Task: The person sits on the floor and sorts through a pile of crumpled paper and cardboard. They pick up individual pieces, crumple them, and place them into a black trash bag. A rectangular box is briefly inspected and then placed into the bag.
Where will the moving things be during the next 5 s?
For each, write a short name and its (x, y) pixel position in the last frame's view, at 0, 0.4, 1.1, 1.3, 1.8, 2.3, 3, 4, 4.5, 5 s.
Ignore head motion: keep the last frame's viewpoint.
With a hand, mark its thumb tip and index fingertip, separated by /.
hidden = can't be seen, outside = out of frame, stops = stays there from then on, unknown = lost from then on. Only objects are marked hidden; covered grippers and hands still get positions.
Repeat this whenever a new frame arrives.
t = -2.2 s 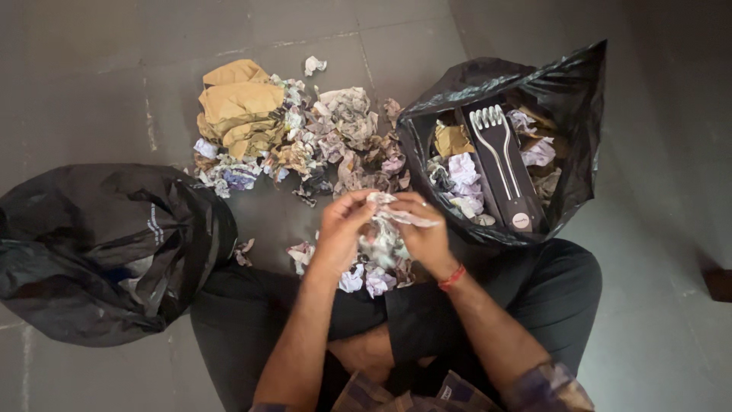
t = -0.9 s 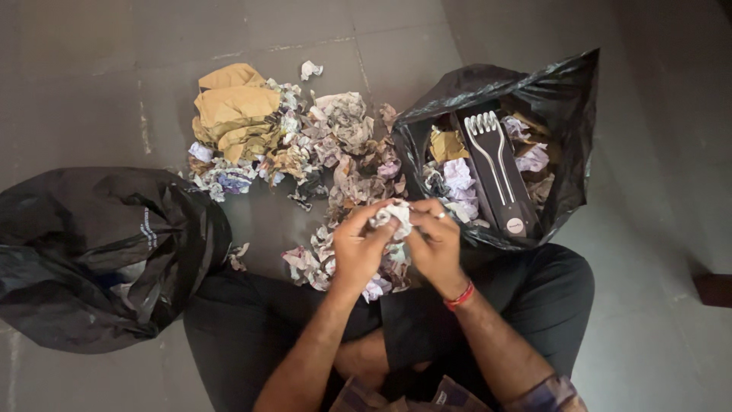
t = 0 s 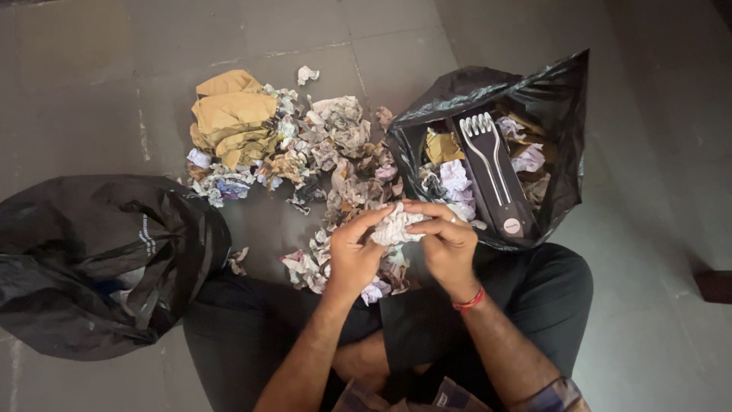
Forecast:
crumpled white newspaper piece: (397, 225) (386, 222) (387, 216) (417, 209) hidden hidden (492, 110) stops
lavender crumpled paper ball: (374, 290) (374, 290) (374, 290) (374, 290) (374, 290) (374, 290) (374, 290) (358, 249) (352, 236) (352, 236)
small lavender crumpled paper ball: (346, 286) (346, 286) (346, 286) (346, 286) (346, 286) (346, 286) (346, 286) (345, 267) (348, 266) hidden
small beige paper scrap: (238, 261) (238, 261) (238, 261) (238, 261) (238, 261) (238, 261) (230, 265) (290, 239) hidden hidden
bunch of crumpled newspaper scraps: (320, 261) (320, 261) (320, 261) (320, 261) (320, 261) (320, 261) (342, 253) (345, 228) (333, 225) (326, 215)
left hand: (391, 231)/(391, 209) (378, 225)/(379, 216) (384, 221)/(383, 213) (404, 229)/(402, 203) (359, 210)/(364, 203) (303, 221)/(274, 216) (277, 226)/(240, 231) (331, 218)/(298, 220) (346, 242)/(304, 223) (349, 247)/(340, 230)
right hand: (423, 229)/(409, 230) (397, 248)/(398, 214) (400, 243)/(393, 219) (439, 222)/(433, 207) (494, 105)/(509, 92) (508, 109)/(505, 102) (367, 299)/(390, 231) (377, 289)/(401, 232) (381, 288)/(408, 234) (386, 268)/(388, 247)

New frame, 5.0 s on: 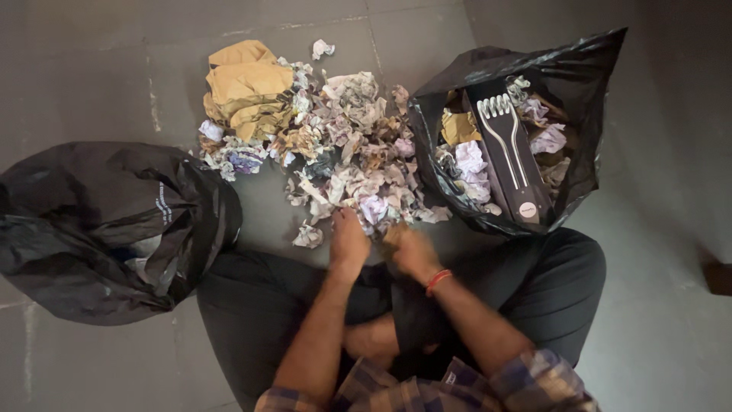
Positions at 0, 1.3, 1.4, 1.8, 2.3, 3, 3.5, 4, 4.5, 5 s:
yellow-brown cardboard piece: (392, 238) (482, 154) (492, 131) (477, 127) (458, 122) stops
lavender crumpled paper ball: (373, 208) (373, 208) (373, 208) (373, 208) (372, 208) (371, 208) (375, 199) (436, 203) (436, 196) (561, 141)
left hand: (359, 229)/(351, 211) (454, 186)/(449, 169) (451, 181)/(438, 157) (465, 197)/(441, 149) (395, 175)/(382, 154) (360, 216)/(356, 208) (364, 205)/(356, 202) (413, 215)/(410, 203) (414, 197)/(414, 186) (457, 219)/(451, 187)
right hand: (396, 251)/(398, 231) (488, 171)/(500, 149) (504, 146)/(527, 124) (459, 116)/(461, 106) (475, 125)/(476, 108) (491, 166)/(493, 157) (489, 167)/(489, 157) (430, 221)/(439, 189) (434, 220)/(442, 192) (548, 146)/(567, 134)

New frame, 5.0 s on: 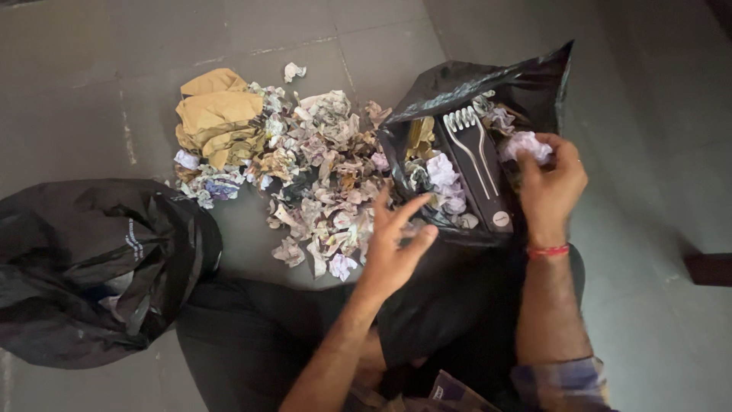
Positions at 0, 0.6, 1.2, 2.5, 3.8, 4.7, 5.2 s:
crumpled printed paper scrap: hidden hidden (349, 225) (395, 228) (389, 221) hidden hidden
left hand: (434, 229)/(426, 198) (440, 233)/(430, 198) (368, 243)/(354, 231) (395, 212)/(386, 209) (386, 216)/(381, 207) (429, 219)/(413, 189) (395, 202)/(392, 182)
right hand: (519, 152)/(535, 139) (516, 175)/(509, 158) (500, 168)/(502, 161) (397, 254)/(399, 225) (401, 240)/(400, 217) (447, 144)/(445, 143) (435, 152)/(437, 148)

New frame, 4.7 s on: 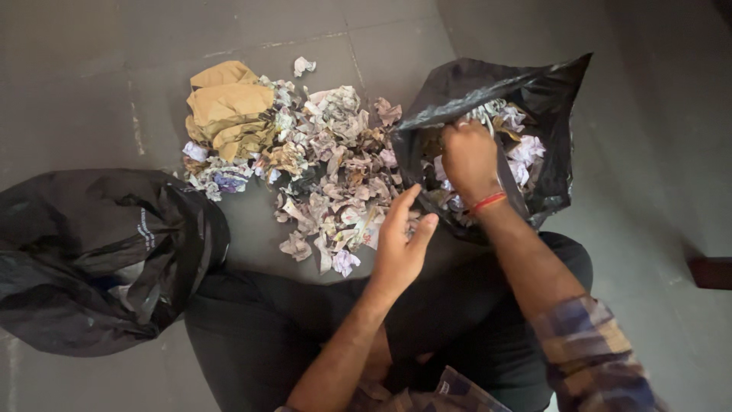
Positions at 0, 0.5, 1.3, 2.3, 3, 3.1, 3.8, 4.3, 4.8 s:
crumpled pinkish newspaper scrap: hidden hidden (362, 226) (405, 228) (409, 218) (418, 211) (469, 179) hidden hidden
left hand: (434, 219)/(419, 188) (400, 201)/(397, 181) (374, 235)/(370, 220) (399, 225)/(407, 223) (401, 216)/(406, 208) (409, 221)/(413, 206) (427, 222)/(420, 202) (433, 225)/(416, 190) (428, 225)/(420, 187)
right hand: (452, 143)/(450, 142) (440, 151)/(442, 147) (458, 185)/(455, 171) (410, 233)/(408, 208) (415, 219)/(415, 205) (428, 212)/(425, 202) (481, 178)/(483, 174) (453, 198)/(458, 202) (437, 200)/(444, 199)

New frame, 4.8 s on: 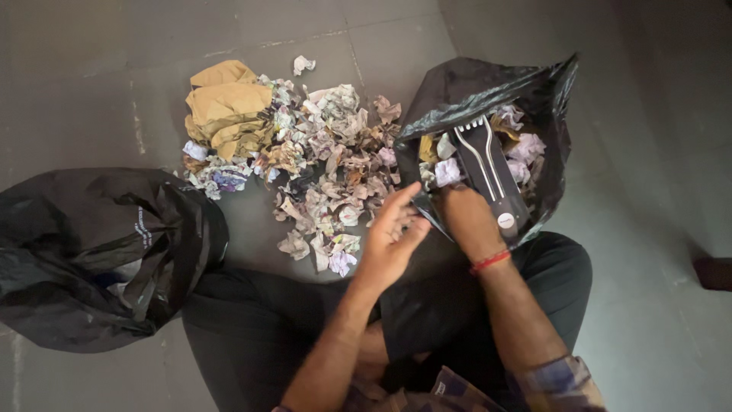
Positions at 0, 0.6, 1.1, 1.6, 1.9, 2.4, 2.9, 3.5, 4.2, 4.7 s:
small lavender crumpled paper ball: (342, 263) (342, 263) (342, 263) (342, 263) (342, 263) (342, 263) (342, 263) (342, 263) (342, 263) (360, 264)
crumpled off-white newspaper scrap: (345, 244) (349, 242) (358, 210) (410, 218) (407, 209) (407, 202) (405, 215) (537, 140) hidden hidden
left hand: (427, 223)/(420, 185) (352, 254)/(338, 234) (361, 221)/(356, 208) (409, 233)/(408, 201) (403, 214)/(406, 198) (400, 219)/(400, 207) (403, 220)/(401, 210) (443, 231)/(425, 193) (433, 227)/(421, 189) (364, 271)/(338, 242)
right hand: (437, 199)/(444, 197) (486, 164)/(488, 158) (485, 168)/(487, 161) (421, 216)/(415, 202) (422, 223)/(415, 208) (419, 217)/(409, 200) (410, 230)/(413, 211) (534, 143)/(540, 143) (518, 151)/(506, 139) (504, 157)/(510, 155)

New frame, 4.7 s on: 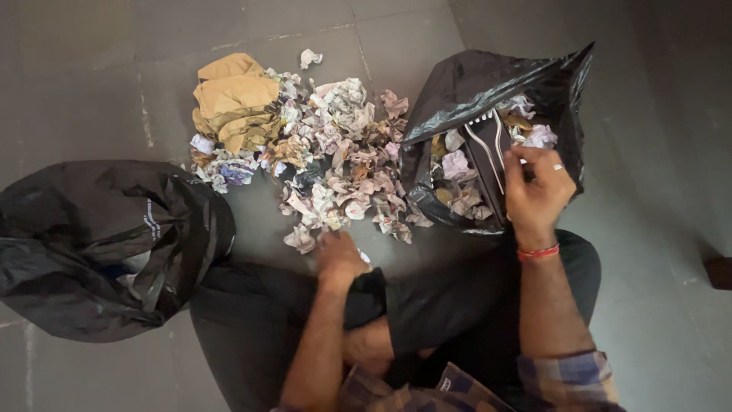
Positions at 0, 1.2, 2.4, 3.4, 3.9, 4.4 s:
small lavender crumpled paper ball: (363, 259) (397, 227) (416, 209) (469, 161) hidden hidden
left hand: (367, 266)/(342, 237) (385, 210)/(396, 192) (403, 223)/(401, 221) (429, 224)/(423, 198) (434, 227)/(430, 195) (366, 200)/(357, 189)
right hand: (510, 152)/(516, 150) (395, 247)/(400, 220) (416, 223)/(408, 208) (479, 166)/(472, 149) (441, 186)/(438, 183) (477, 157)/(478, 146)

